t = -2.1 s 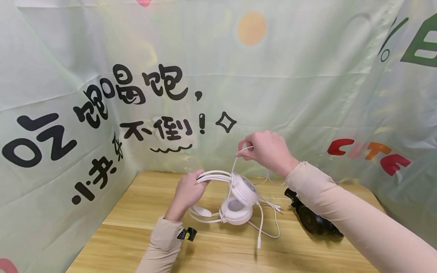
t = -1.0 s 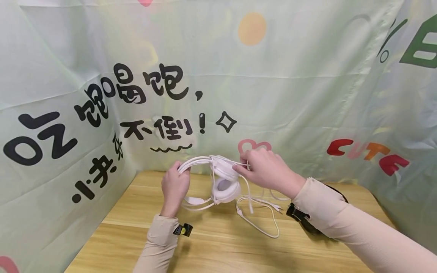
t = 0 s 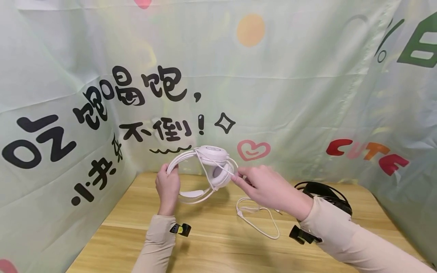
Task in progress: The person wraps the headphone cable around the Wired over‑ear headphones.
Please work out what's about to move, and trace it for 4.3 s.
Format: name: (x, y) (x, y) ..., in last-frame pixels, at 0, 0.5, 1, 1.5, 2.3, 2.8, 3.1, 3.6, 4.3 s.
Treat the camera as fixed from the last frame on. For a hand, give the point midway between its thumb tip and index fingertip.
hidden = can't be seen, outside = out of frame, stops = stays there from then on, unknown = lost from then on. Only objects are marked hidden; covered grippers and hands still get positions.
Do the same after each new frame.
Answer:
white wired over-ear headphones: (206, 171) (207, 171) (207, 170) (207, 168) (208, 167) (207, 166) (204, 165) stops
right hand: (239, 185) (238, 193) (235, 198) (234, 202) (238, 208) (239, 216) (241, 218) (245, 220) (253, 220)

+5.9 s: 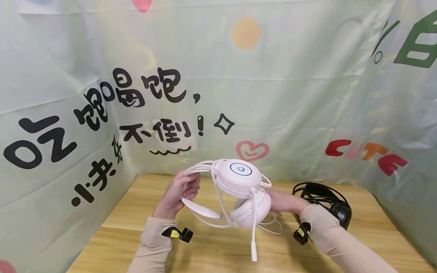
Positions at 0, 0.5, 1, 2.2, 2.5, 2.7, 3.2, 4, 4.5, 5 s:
white wired over-ear headphones: (229, 192) (232, 198) (232, 204) (234, 216) (234, 219) (233, 226) (234, 223) (232, 212) (228, 195) (221, 184)
left hand: (200, 178) (204, 182) (207, 184) (210, 189) (212, 191) (213, 194) (216, 196) (215, 189) (210, 179) (199, 171)

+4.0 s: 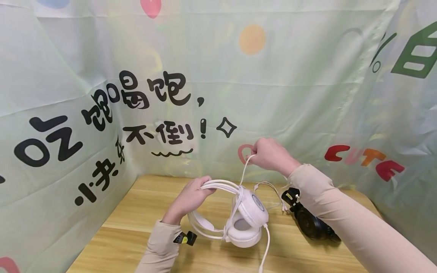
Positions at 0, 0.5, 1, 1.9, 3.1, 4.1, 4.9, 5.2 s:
white wired over-ear headphones: (234, 214) (231, 196) (224, 186) (214, 178) (213, 175) (212, 173) stops
left hand: (217, 191) (212, 181) (202, 173) (189, 169) (188, 168) (186, 168) stops
right hand: (256, 162) (256, 160) (254, 159) (241, 177) (223, 206) (230, 219) (237, 225) (240, 224)

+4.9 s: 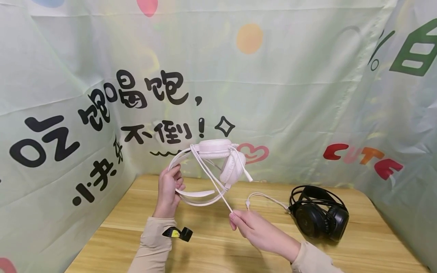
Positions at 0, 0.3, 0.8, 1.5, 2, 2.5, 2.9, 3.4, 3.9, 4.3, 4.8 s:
white wired over-ear headphones: (208, 170) (209, 170) (210, 170) (211, 172) (214, 176) (217, 181) (219, 186) (224, 198) (225, 204) (228, 207) (232, 214)
left hand: (182, 167) (182, 166) (183, 166) (183, 167) (186, 168) (187, 170) (190, 173) (196, 177) (199, 180) (201, 183) (203, 190)
right hand: (235, 224) (238, 224) (243, 224) (249, 224) (253, 224) (259, 221) (264, 220) (271, 219) (264, 213) (265, 207) (270, 197)

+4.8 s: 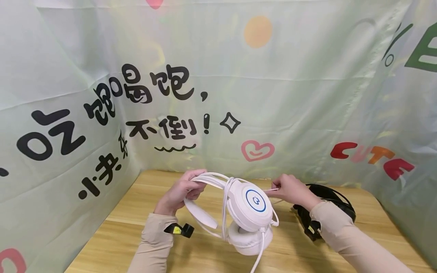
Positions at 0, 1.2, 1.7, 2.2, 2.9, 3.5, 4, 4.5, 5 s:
white wired over-ear headphones: (237, 212) (235, 215) (234, 215) (234, 215) (234, 216) (232, 207) (230, 196) (222, 186) (217, 183)
left hand: (208, 187) (212, 190) (213, 191) (216, 192) (218, 194) (216, 188) (212, 180) (201, 174) (197, 170)
right hand: (275, 195) (271, 181) (268, 174) (263, 170) (271, 167) (258, 164) (252, 164) (250, 169) (250, 174)

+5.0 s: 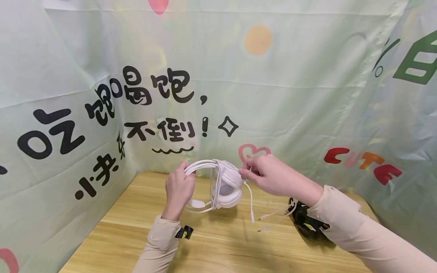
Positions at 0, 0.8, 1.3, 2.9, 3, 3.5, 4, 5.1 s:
white wired over-ear headphones: (215, 185) (211, 178) (211, 175) (215, 171) (217, 173) (231, 194) (236, 213) (240, 237)
left hand: (196, 172) (188, 168) (186, 168) (188, 165) (189, 166) (202, 174) (209, 185) (215, 202)
right hand: (248, 176) (243, 197) (243, 206) (255, 234) (256, 233) (266, 228) unknown

